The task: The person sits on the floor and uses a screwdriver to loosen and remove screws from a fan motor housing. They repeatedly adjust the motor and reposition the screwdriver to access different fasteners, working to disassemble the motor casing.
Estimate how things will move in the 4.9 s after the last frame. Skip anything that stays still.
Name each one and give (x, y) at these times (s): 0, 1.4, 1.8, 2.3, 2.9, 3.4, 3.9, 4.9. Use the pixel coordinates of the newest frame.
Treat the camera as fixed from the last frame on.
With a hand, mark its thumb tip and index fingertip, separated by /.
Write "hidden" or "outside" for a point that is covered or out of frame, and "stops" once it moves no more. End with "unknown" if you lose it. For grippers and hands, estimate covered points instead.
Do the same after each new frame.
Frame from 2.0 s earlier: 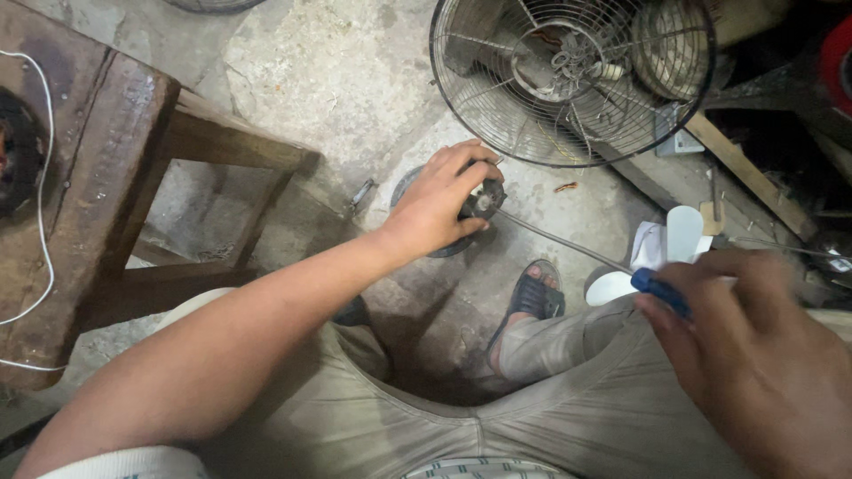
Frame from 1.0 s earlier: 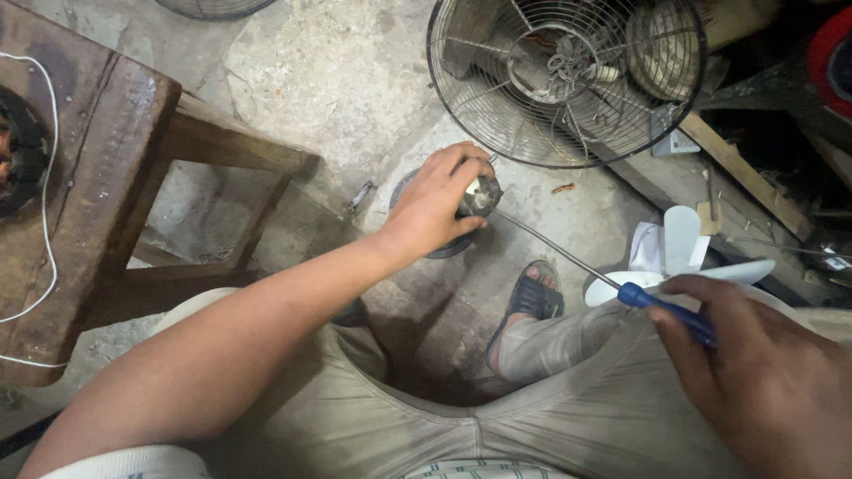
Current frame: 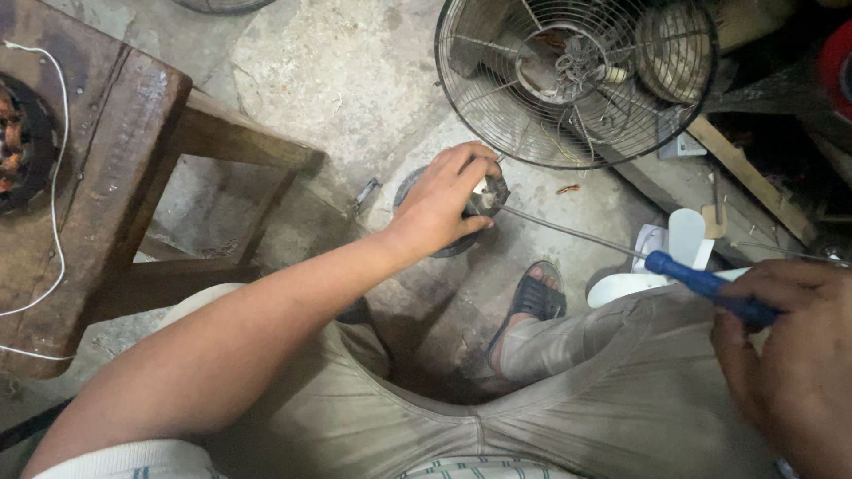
blue-handled screwdriver: (639, 255) (621, 285) (630, 270) (629, 272) (617, 294) (608, 301) (619, 284) (626, 279)
left hand: (487, 227)/(493, 177) (489, 227)/(497, 159) stops
right hand: (721, 313)/(745, 298) (655, 336)/(700, 290) (708, 311)/(724, 314) (672, 329)/(715, 303) (668, 328)/(710, 334) (645, 371)/(659, 349) (640, 330)/(675, 302) (646, 323)/(685, 293)

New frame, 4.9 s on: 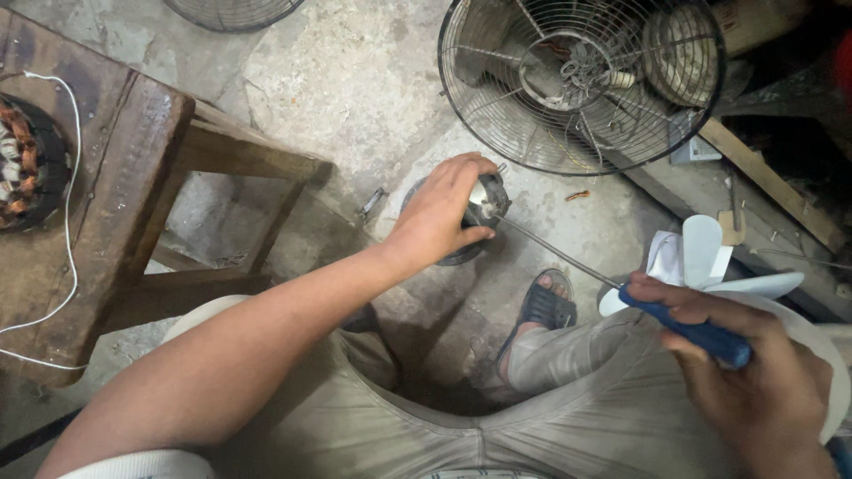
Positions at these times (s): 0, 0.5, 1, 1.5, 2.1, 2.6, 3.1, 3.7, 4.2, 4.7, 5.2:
blue-handled screwdriver: (623, 289) (620, 286) (631, 292) (739, 222) (712, 218) (697, 194) (668, 173) (655, 181) (656, 204) (652, 212) (650, 216)
left hand: (488, 234)/(491, 170) (486, 234)/(490, 168) (486, 234)/(489, 171) (483, 239)/(489, 165) (481, 244)/(471, 148) (458, 247)/(491, 144) (462, 259)/(473, 151) (462, 252)/(480, 161) stops
right hand: (644, 335)/(683, 304) (647, 314)/(678, 294) (647, 287)/(664, 282) (831, 215)/(804, 209) (715, 199)/(712, 199) (672, 188)/(675, 187) (632, 161)/(637, 154) (627, 157)/(635, 157) (643, 154)/(644, 160) (640, 163)/(643, 164) (640, 164)/(643, 166)

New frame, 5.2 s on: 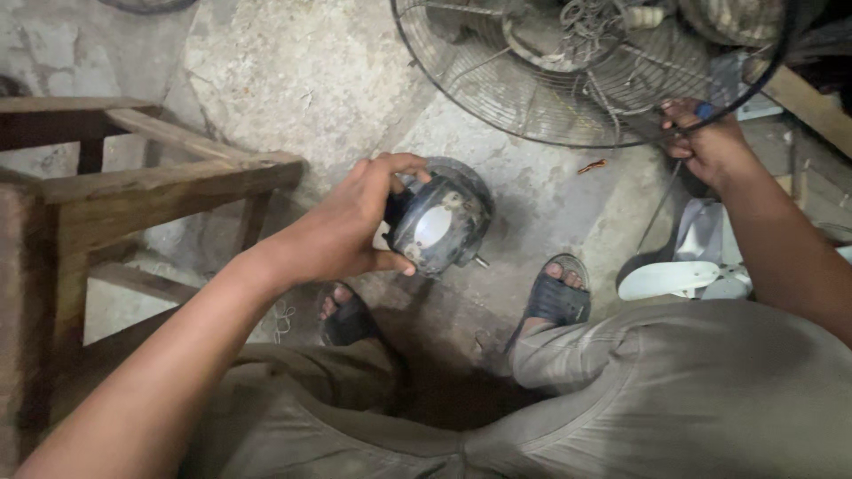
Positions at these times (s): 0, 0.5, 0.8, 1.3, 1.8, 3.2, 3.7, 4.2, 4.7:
blue-handled screwdriver: (676, 173) (672, 179) (672, 176) (699, 161) (685, 182) (498, 211) (501, 207) (491, 221) (478, 219)
black fan motor on round base: (438, 224) (431, 221) (428, 217) (421, 218) (417, 231) (412, 226) stops
left hand: (408, 278)/(423, 164) (399, 266)/(415, 159) (404, 258)/(409, 156) (409, 275)/(415, 173) (386, 278)/(430, 182) (407, 263)/(430, 168) stops
right hand: (668, 108)/(673, 108) (666, 114)/(672, 117) (669, 112)/(672, 113) (671, 155)/(664, 162) (607, 217)/(606, 207) (456, 222)/(453, 206) (458, 224)/(456, 207) (451, 225)/(463, 212) (447, 202)/(474, 205)

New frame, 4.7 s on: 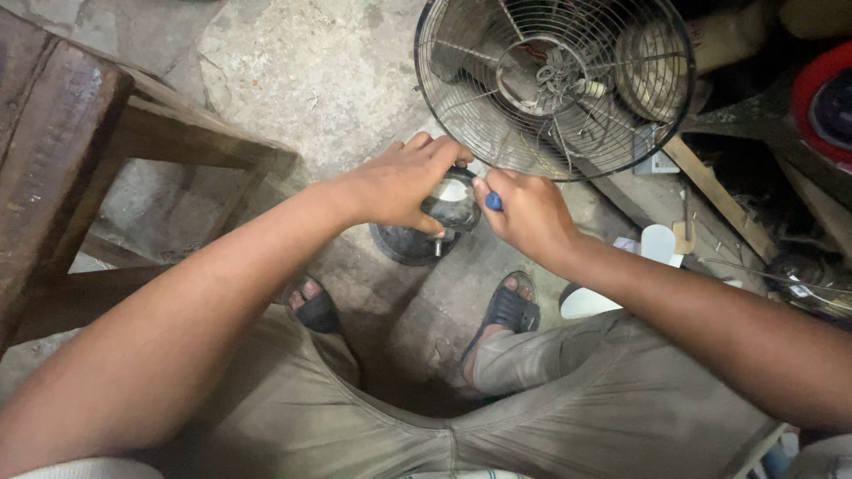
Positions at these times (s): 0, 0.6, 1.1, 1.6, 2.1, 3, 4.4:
blue-handled screwdriver: (498, 204) (515, 199) (503, 196) (511, 200) (507, 192) (506, 190) (501, 212)
right hand: (474, 188)/(494, 193) (485, 204)/(488, 186) (473, 190)/(493, 194) (483, 205)/(487, 186) (474, 187)/(491, 196) (474, 186)/(485, 185) (483, 205)/(490, 190)

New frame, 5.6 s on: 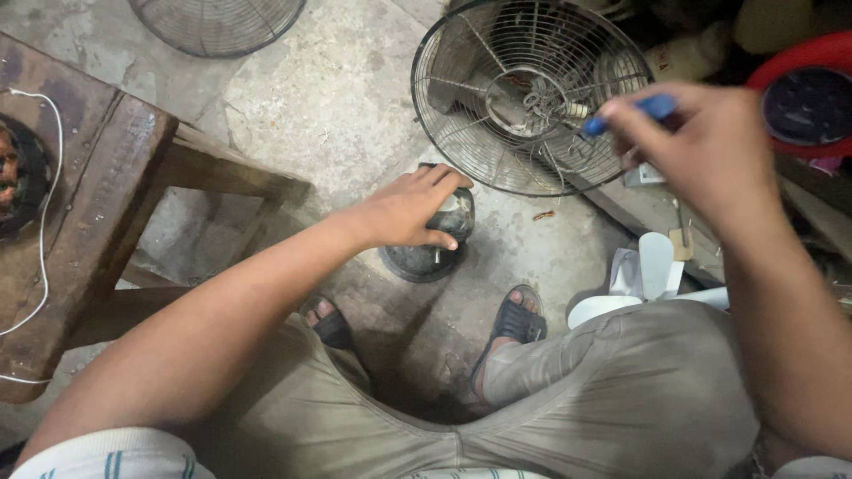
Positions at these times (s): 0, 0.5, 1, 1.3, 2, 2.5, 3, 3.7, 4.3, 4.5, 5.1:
blue-handled screwdriver: (602, 124) (561, 139) (608, 195) (598, 189) (592, 187) (590, 187) (592, 200) (590, 206) (598, 207) (593, 203) (580, 187)
right hand: (618, 112)/(620, 113) (586, 196)/(574, 170) (630, 210)/(630, 190) (629, 206)/(623, 181) (628, 194)/(617, 174) (623, 191)/(619, 179) (621, 218)/(607, 188) (626, 220)/(610, 203) (614, 221)/(619, 200) (653, 216)/(623, 193) (609, 198)/(633, 191)

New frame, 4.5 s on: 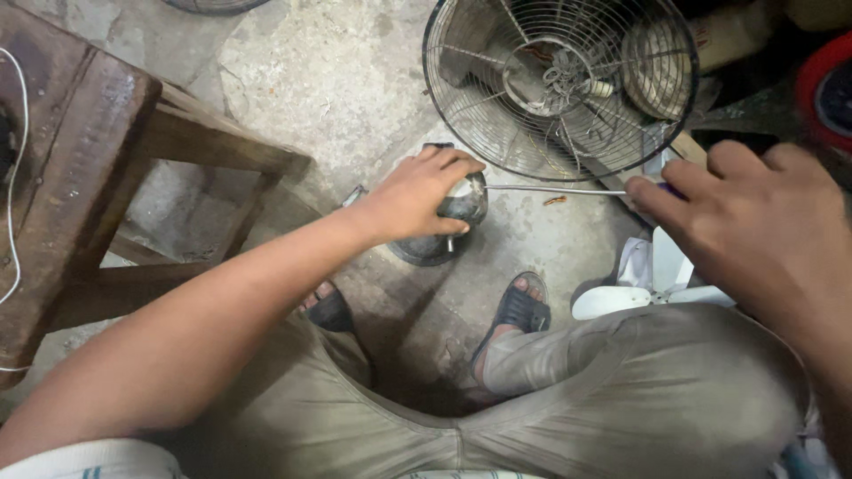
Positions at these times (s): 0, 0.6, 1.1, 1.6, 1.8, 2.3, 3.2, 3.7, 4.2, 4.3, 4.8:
blue-handled screwdriver: (618, 193) (604, 175) (618, 192) (604, 188) (608, 196) (601, 194) (617, 156) (557, 192) (560, 190) (564, 193) (567, 194)
black fan motor on round base: (453, 204) (453, 205) (449, 208) (449, 204) (447, 205) (446, 208) (446, 208) (437, 204) (444, 205) (444, 207) (432, 231)
left hand: (461, 231)/(483, 166) (458, 232)/(480, 169) (452, 236)/(480, 175) (453, 235)/(479, 173) (451, 235)/(479, 176) (450, 238)/(478, 179) (421, 248)/(464, 146) (394, 228)/(424, 126) (465, 205)/(389, 157) (473, 201)/(385, 160) (455, 251)/(380, 202)
right hand: (684, 211)/(652, 184) (637, 189)/(662, 182) (637, 218)/(652, 183) (682, 170)/(627, 160) (692, 176)/(642, 168) (630, 213)/(653, 204) (634, 177)/(661, 179) (573, 208)/(596, 220) (571, 208)/(595, 217) stops

